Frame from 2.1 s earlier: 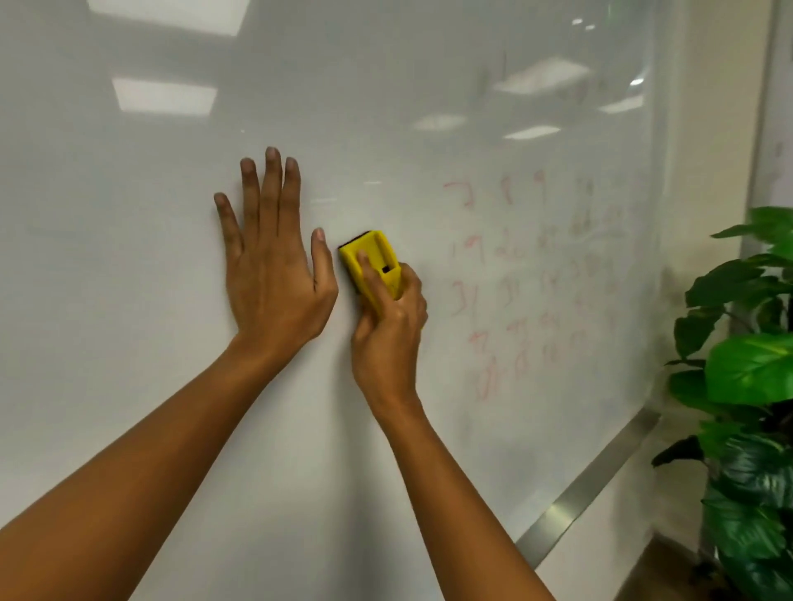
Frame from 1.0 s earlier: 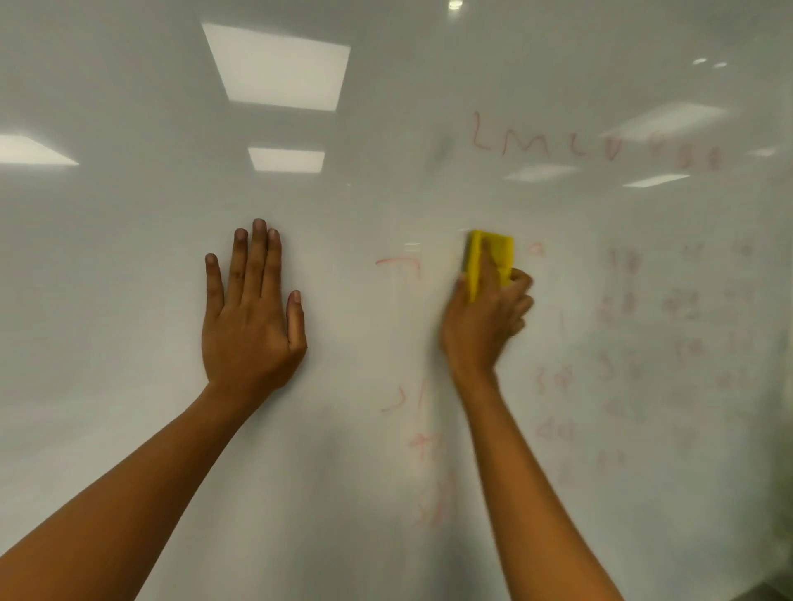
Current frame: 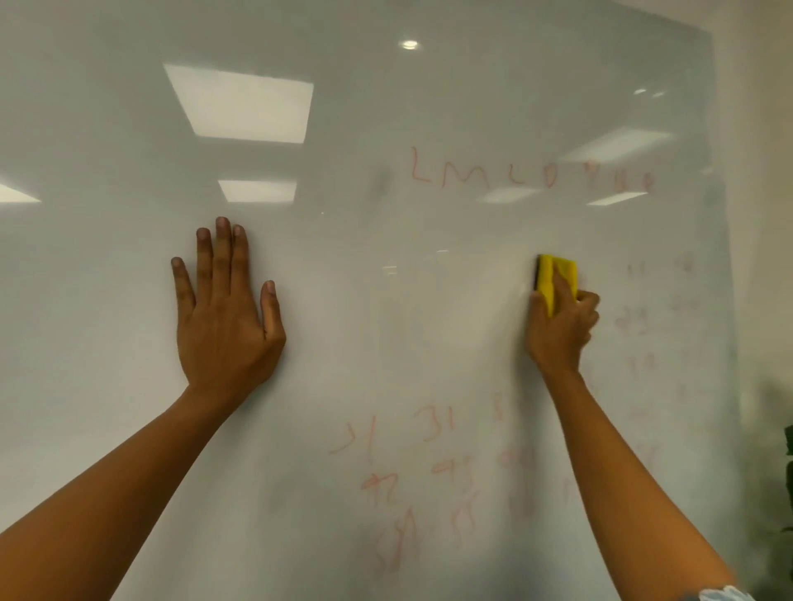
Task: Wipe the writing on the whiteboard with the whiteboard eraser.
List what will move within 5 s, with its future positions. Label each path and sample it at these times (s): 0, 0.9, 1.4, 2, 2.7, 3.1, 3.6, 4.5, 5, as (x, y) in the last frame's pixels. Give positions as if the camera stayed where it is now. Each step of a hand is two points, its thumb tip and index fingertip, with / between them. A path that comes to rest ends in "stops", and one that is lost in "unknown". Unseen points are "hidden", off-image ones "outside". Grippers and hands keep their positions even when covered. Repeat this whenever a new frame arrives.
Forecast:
yellow whiteboard eraser: (555, 291) (301, 303) (432, 213) (483, 184) (371, 186) (537, 187) (480, 188) outside (404, 401)
left hand: (263, 283)/(225, 225) (244, 279)/(210, 221) (216, 217)/(184, 151) (224, 219)/(185, 152) (214, 222)/(184, 157) (217, 222)/(185, 157) (216, 223)/(186, 157) outside (161, 416)/(139, 343)
right hand: (537, 298)/(556, 276) (289, 322)/(282, 276) (414, 227)/(422, 191) (467, 181)/(486, 157) (370, 205)/(368, 164) (522, 187)/(541, 167) (466, 182)/(487, 160) outside (384, 407)/(404, 383)

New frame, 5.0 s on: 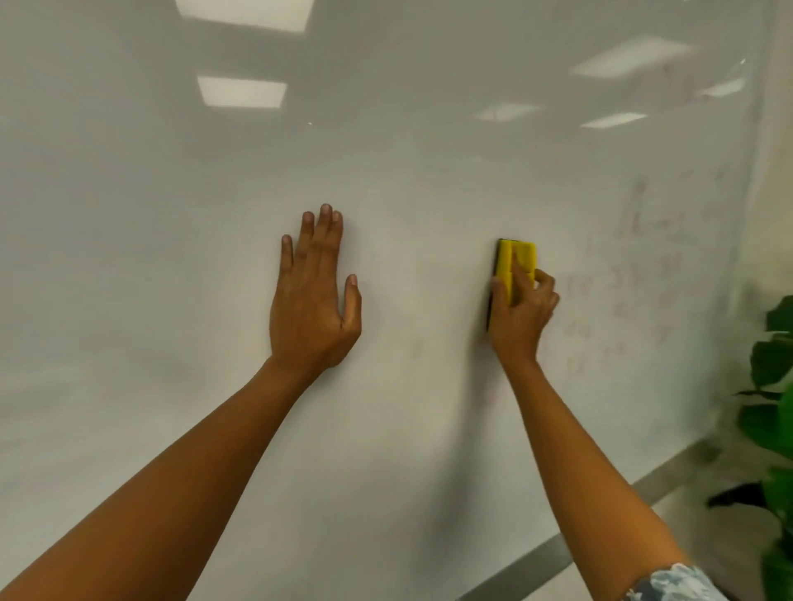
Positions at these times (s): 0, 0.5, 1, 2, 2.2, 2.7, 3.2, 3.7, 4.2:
yellow whiteboard eraser: (512, 278) (573, 295) (407, 360) (577, 360) (522, 394) (445, 449) (508, 487) (437, 438) (489, 329)
left hand: (350, 276)/(328, 213) (381, 282)/(362, 224) (377, 279)/(363, 223) (422, 303)/(415, 253) (423, 302)/(415, 253) (424, 304)/(415, 255) (424, 307)/(417, 257) (426, 312)/(421, 256) (432, 304)/(415, 253)
right hand: (495, 283)/(510, 264) (556, 297)/(573, 284) (390, 375)/(395, 343) (561, 365)/(575, 353) (507, 405)/(520, 385) (435, 463)/(447, 436) (505, 478)/(523, 473) (420, 435)/(445, 413) (480, 346)/(482, 313)

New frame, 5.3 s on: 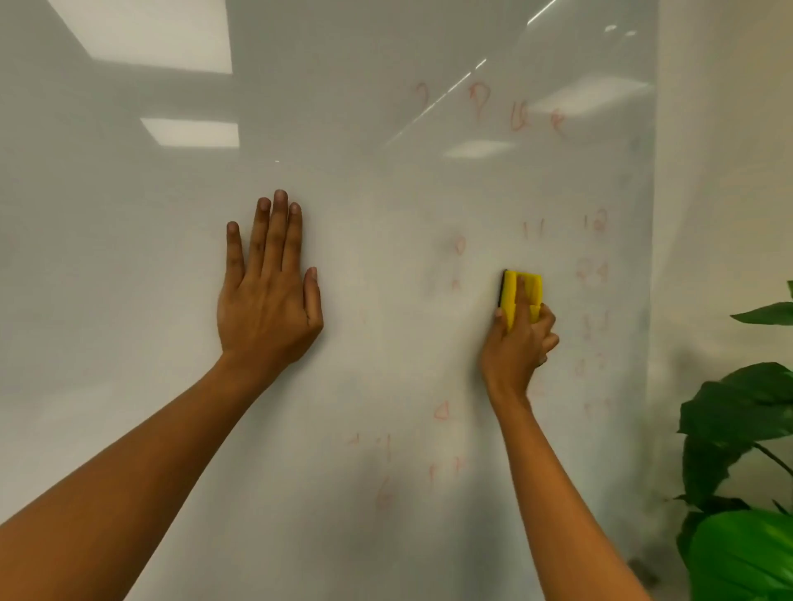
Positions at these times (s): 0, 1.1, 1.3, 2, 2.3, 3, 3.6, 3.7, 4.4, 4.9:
yellow whiteboard eraser: (519, 304) (529, 259) (484, 244) (370, 146) (512, 105) (517, 70) (382, 195) (426, 193) (621, 221) (538, 272)
left hand: (307, 264)/(284, 200) (305, 216)/(280, 147) (298, 224)/(282, 151) (298, 104)/(269, 34) (306, 114)/(269, 29) (310, 112)/(273, 26) (360, 177)/(331, 101) (378, 198)/(350, 127) (382, 205)/(357, 133) (388, 206)/(364, 133)
right hand: (494, 310)/(513, 282) (512, 261)/(538, 240) (463, 246)/(490, 219) (362, 160)/(361, 107) (493, 113)/(513, 74) (488, 66)/(510, 34) (374, 214)/(373, 171) (408, 210)/(414, 165) (610, 221)/(632, 208) (524, 275)/(542, 251)

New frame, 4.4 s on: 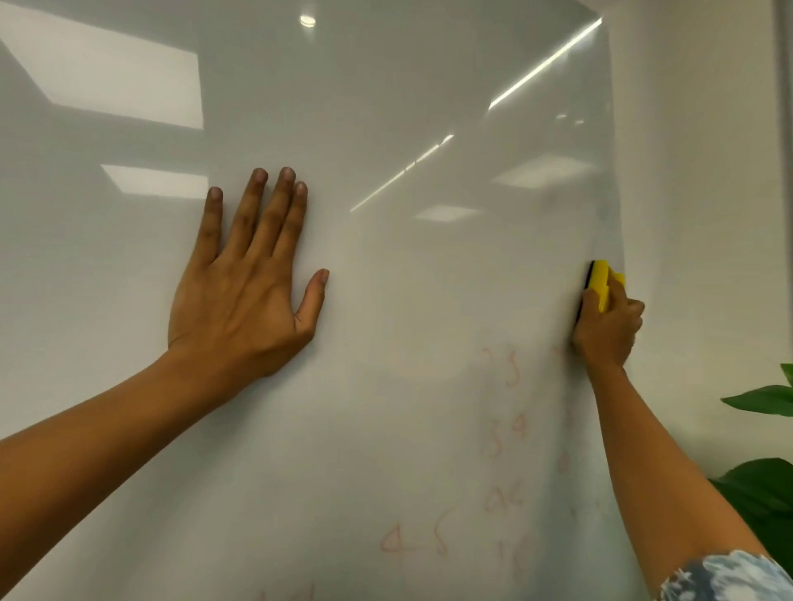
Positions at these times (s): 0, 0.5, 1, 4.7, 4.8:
yellow whiteboard eraser: (601, 294) (515, 352) (457, 408) (443, 510) (386, 535)
left hand: (320, 268)/(290, 181) (328, 270)/(299, 181) (338, 281)/(315, 190) (366, 301)/(347, 211) (366, 300)/(350, 211)
right hand: (589, 293)/(611, 280) (498, 355)/(518, 327) (451, 420)/(463, 375) (427, 512)/(453, 480) (347, 549)/(374, 498)

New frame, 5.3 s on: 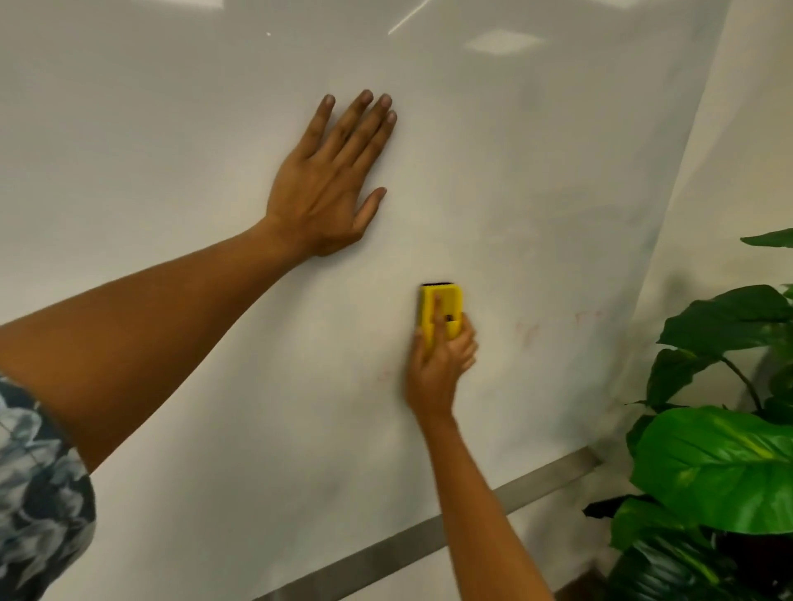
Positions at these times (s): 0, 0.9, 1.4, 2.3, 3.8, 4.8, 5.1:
yellow whiteboard eraser: (441, 317) (343, 377) (480, 382) (500, 330) (565, 209) (638, 166) (557, 144)
left hand: (383, 181)/(383, 103) (359, 214)/(360, 138) (377, 213)/(360, 138) (469, 238)/(479, 177) (512, 223)/(513, 164) (511, 217)/(514, 156) (512, 216)/(514, 158)
right hand: (422, 327)/(438, 300) (330, 391)/(335, 357) (472, 378)/(495, 366) (494, 327)/(517, 309) (548, 220)/(561, 190) (636, 155)/(662, 149) (544, 160)/(566, 126)

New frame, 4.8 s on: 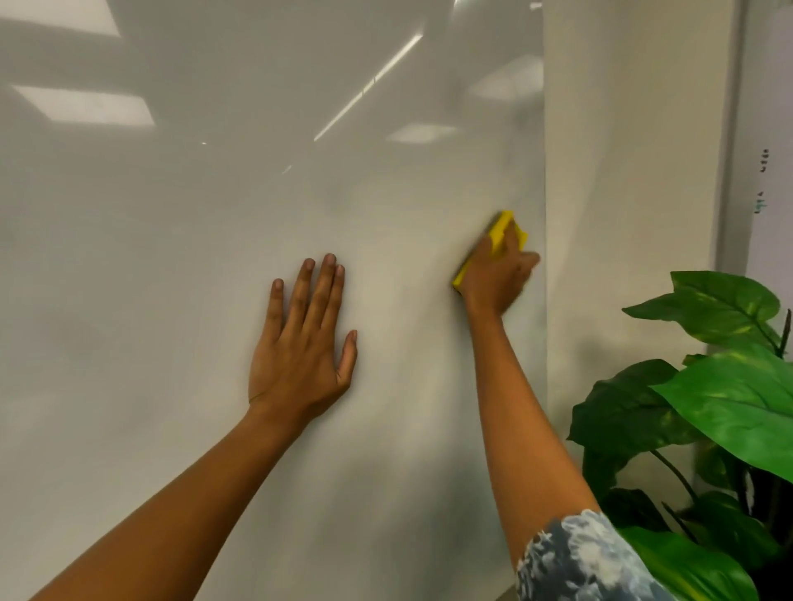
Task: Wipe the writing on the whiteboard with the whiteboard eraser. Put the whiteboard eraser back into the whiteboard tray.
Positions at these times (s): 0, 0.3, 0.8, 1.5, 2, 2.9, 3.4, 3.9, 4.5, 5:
yellow whiteboard eraser: (493, 249) (381, 244) (456, 320) outside outside outside outside outside hidden outside
left hand: (347, 328)/(329, 263) (349, 326)/(333, 265) (208, 325)/(177, 249) outside outside outside unknown
right hand: (486, 239)/(514, 230) (369, 262)/(387, 224) (443, 313)/(471, 292) outside outside outside outside unknown

